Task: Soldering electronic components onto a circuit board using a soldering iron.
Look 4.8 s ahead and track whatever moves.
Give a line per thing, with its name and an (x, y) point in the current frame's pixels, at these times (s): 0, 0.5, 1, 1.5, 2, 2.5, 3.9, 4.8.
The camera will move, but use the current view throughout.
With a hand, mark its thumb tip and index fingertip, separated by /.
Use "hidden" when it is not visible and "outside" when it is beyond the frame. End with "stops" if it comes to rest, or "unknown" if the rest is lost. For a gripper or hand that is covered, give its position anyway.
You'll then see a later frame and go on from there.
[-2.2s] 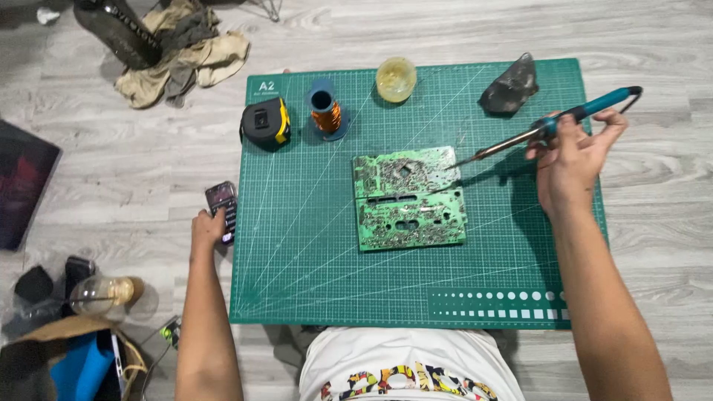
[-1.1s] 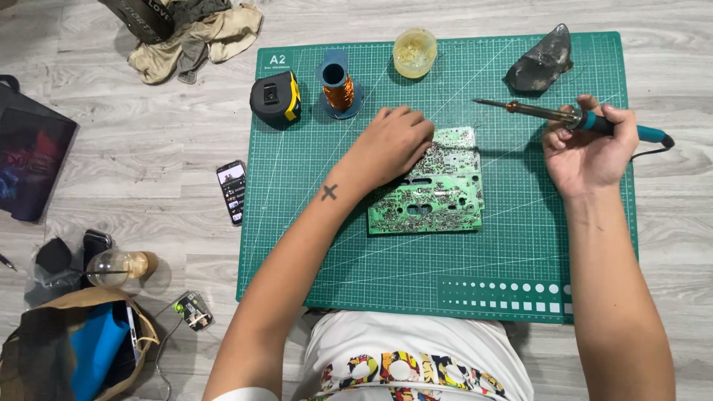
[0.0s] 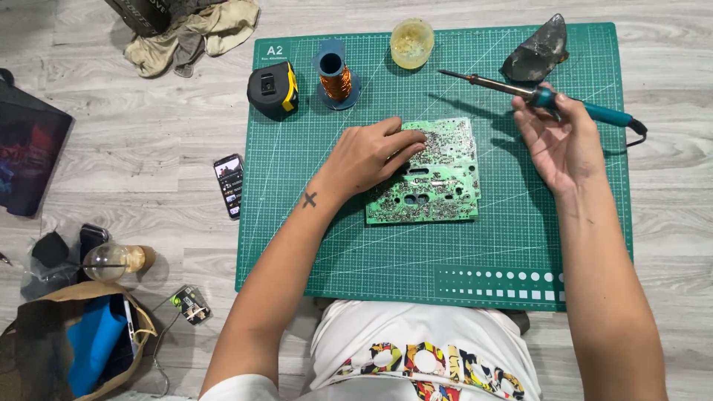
left hand: (419, 148)/(420, 137) (419, 144)/(426, 141) (423, 150)/(432, 142) (425, 148)/(436, 127) (436, 160)/(438, 153) (434, 158)/(433, 154) (436, 141)/(441, 138) (437, 145)/(441, 143)
right hand: (556, 95)/(542, 91) (511, 128)/(499, 119) (445, 168)/(442, 167) (446, 160)/(445, 160) (442, 163)/(442, 163) (442, 166)/(445, 165) (452, 152)/(450, 156) (447, 167)/(449, 171)

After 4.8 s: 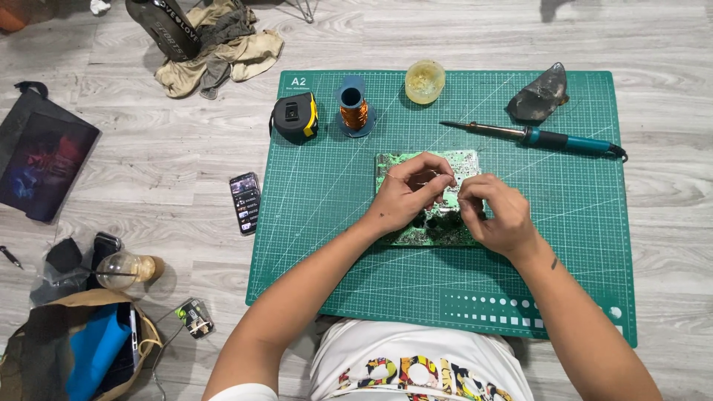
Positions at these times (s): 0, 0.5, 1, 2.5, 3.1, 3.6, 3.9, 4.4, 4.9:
thin piece of wire: (456, 187) (456, 186) (457, 190) (441, 162) (460, 183) (452, 199) (448, 211) (457, 192) (490, 187)
left hand: (449, 175)/(452, 173) (456, 190)/(457, 184) (456, 193)/(461, 188) (412, 155)/(411, 149) (454, 190)/(461, 185) (451, 200)/(439, 197) (443, 204)/(432, 193) (422, 183)/(401, 168) (416, 163)/(407, 149)
right hand: (457, 196)/(459, 200) (458, 191)/(459, 188) (456, 195)/(452, 195) (505, 178)/(500, 180) (463, 184)/(462, 188) (453, 197)/(453, 197) (455, 197)/(456, 199) (486, 182)/(483, 182) (501, 170)/(501, 176)

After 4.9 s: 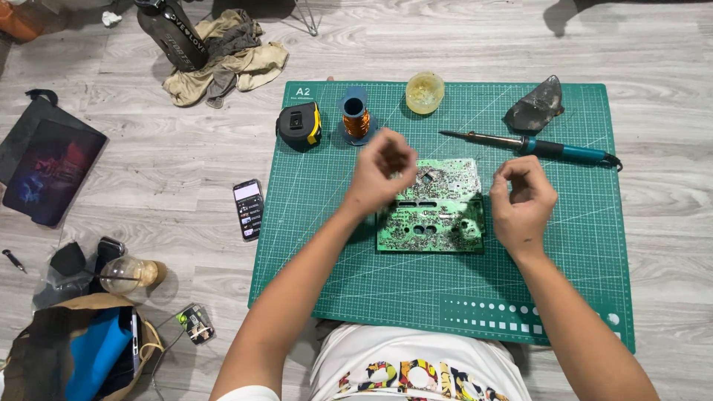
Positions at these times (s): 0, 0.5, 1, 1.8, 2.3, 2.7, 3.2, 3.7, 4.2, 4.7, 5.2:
thin piece of wire: (488, 194) (458, 198) (452, 198) (443, 217) (445, 218) (464, 214) (471, 194) (459, 187) (449, 188) (433, 188) (432, 188)
left hand: (416, 170)/(408, 156) (453, 198)/(451, 192) (450, 200)/(441, 193) (442, 216)/(436, 189) (437, 215)/(430, 183) (409, 193)/(395, 162) (429, 184)/(432, 162) (458, 185)/(460, 180) (447, 179)/(450, 174) (428, 161)/(431, 155) (410, 154)/(417, 152)
right hand: (498, 177)/(498, 183) (464, 196)/(463, 197) (453, 201)/(455, 201) (442, 215)/(448, 218) (448, 220)/(452, 221) (463, 221)/(469, 221) (480, 201)/(482, 199) (458, 194)/(462, 195) (447, 200)/(447, 198) (434, 213)/(435, 213) (449, 206)/(452, 208)

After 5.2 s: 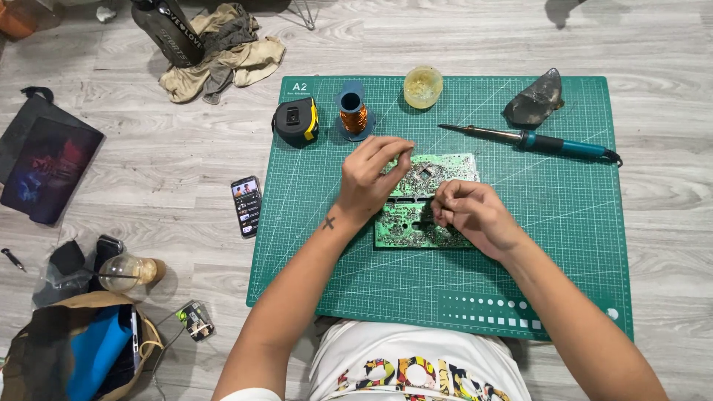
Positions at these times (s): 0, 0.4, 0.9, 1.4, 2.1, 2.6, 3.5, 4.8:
thin piece of wire: (430, 184) (445, 193) (453, 183) (455, 181) (442, 168) hidden hidden hidden
left hand: (407, 150)/(414, 148) (389, 140)/(393, 137) (449, 178)/(450, 173) (452, 176)/(437, 170) (406, 141)/(414, 133) (278, 202)/(272, 182) (268, 231)/(263, 211) (269, 233)/(268, 209)
right hand: (447, 203)/(450, 205) (470, 193)/(468, 193) (466, 190)/(461, 190) (457, 190)/(454, 190) (467, 183)/(464, 178) (588, 220)/(586, 217) (603, 249)/(601, 245) (608, 260)/(600, 255)

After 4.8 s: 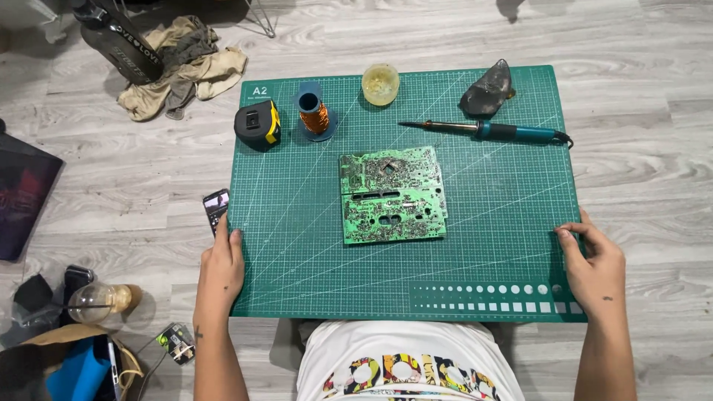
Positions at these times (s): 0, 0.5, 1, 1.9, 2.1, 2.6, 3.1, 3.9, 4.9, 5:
thin piece of wire: hidden hidden (408, 158) (415, 163) (416, 161) (416, 164) (411, 167) (412, 171) stops
left hand: (233, 234)/(232, 210) (363, 189)/(373, 185) (402, 152)/(405, 159) (409, 164)/(414, 161) (410, 166)/(416, 164) (408, 165)/(412, 165) (400, 160)/(407, 159) (405, 168)/(411, 171) (411, 176)/(417, 177) (411, 174)/(417, 175)
right hand: (564, 233)/(557, 229) (444, 185)/(441, 182) (412, 158)/(410, 158) (416, 164)/(416, 161) (419, 162)/(421, 159) (423, 161)/(423, 162) (417, 165)/(417, 166) (413, 169)/(415, 171) (414, 176)/(416, 177) (414, 175)/(417, 176)

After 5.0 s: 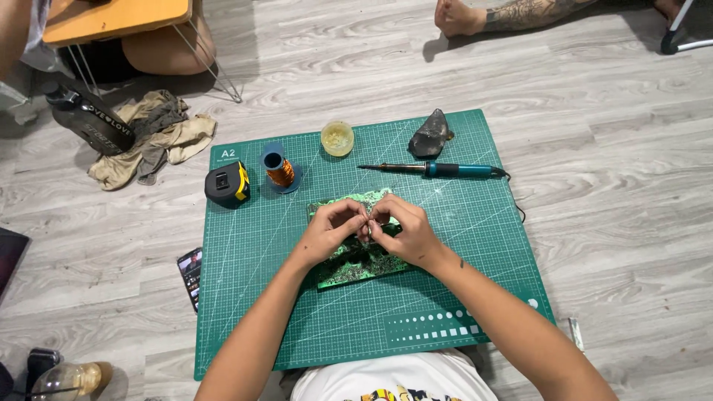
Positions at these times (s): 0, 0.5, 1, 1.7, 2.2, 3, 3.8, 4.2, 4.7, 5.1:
thin piece of wire: (368, 219) (368, 213) (370, 211) (379, 203) (361, 207) stops
left hand: (366, 218)/(371, 219) (365, 212)/(368, 212) (370, 222)/(370, 223) (370, 227)/(374, 227) (358, 207)/(360, 209) (356, 209)/(358, 212) (362, 212)/(363, 210) (362, 217)/(365, 215) (360, 213)/(361, 210) (357, 213)/(358, 211)
right hand: (369, 219)/(371, 220) (368, 214)/(370, 215) (373, 199)/(372, 206) (389, 180)/(381, 178) (361, 207)/(360, 206) (369, 210)/(370, 207) (372, 206)/(372, 205) (371, 205)/(372, 207) (368, 206)/(368, 207) (366, 207)/(366, 207)

